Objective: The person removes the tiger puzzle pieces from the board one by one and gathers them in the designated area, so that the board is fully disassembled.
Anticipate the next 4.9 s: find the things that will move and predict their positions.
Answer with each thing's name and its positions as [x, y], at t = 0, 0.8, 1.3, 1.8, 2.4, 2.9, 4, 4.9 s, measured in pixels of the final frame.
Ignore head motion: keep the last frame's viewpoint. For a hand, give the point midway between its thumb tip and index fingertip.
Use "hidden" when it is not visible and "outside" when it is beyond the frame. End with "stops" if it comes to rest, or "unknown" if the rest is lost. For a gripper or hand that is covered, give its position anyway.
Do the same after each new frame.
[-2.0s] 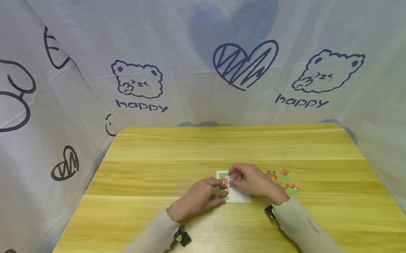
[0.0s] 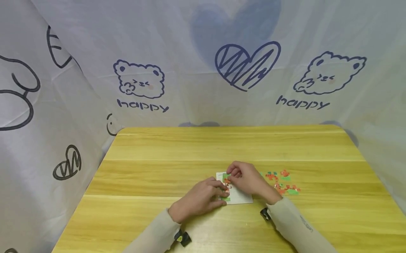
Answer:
green and orange puzzle piece: [226, 179] [255, 191] [266, 202] stops
right hand: [226, 174] [253, 185] [263, 196] [264, 197] [260, 193] [242, 189] [225, 187] [227, 181]

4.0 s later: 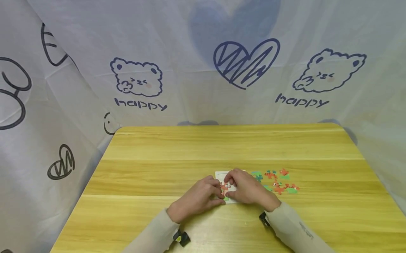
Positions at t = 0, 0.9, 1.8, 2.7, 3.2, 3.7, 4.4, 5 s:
orange tiger face puzzle piece: [225, 188] [226, 185] [273, 186] [283, 202] hidden hidden [285, 202] [285, 202]
right hand: [224, 186] [226, 180] [269, 182] [277, 195] [263, 195] [236, 193] [224, 193] [224, 190]

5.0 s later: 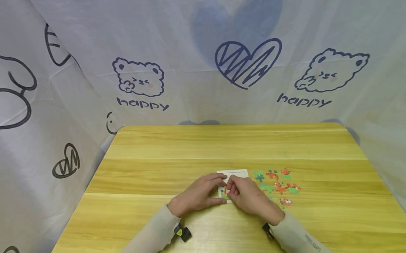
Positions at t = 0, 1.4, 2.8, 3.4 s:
green corner puzzle piece: [226, 195] [276, 194] [300, 202] [299, 205]
right hand: [225, 190] [272, 188] [294, 192] [273, 178]

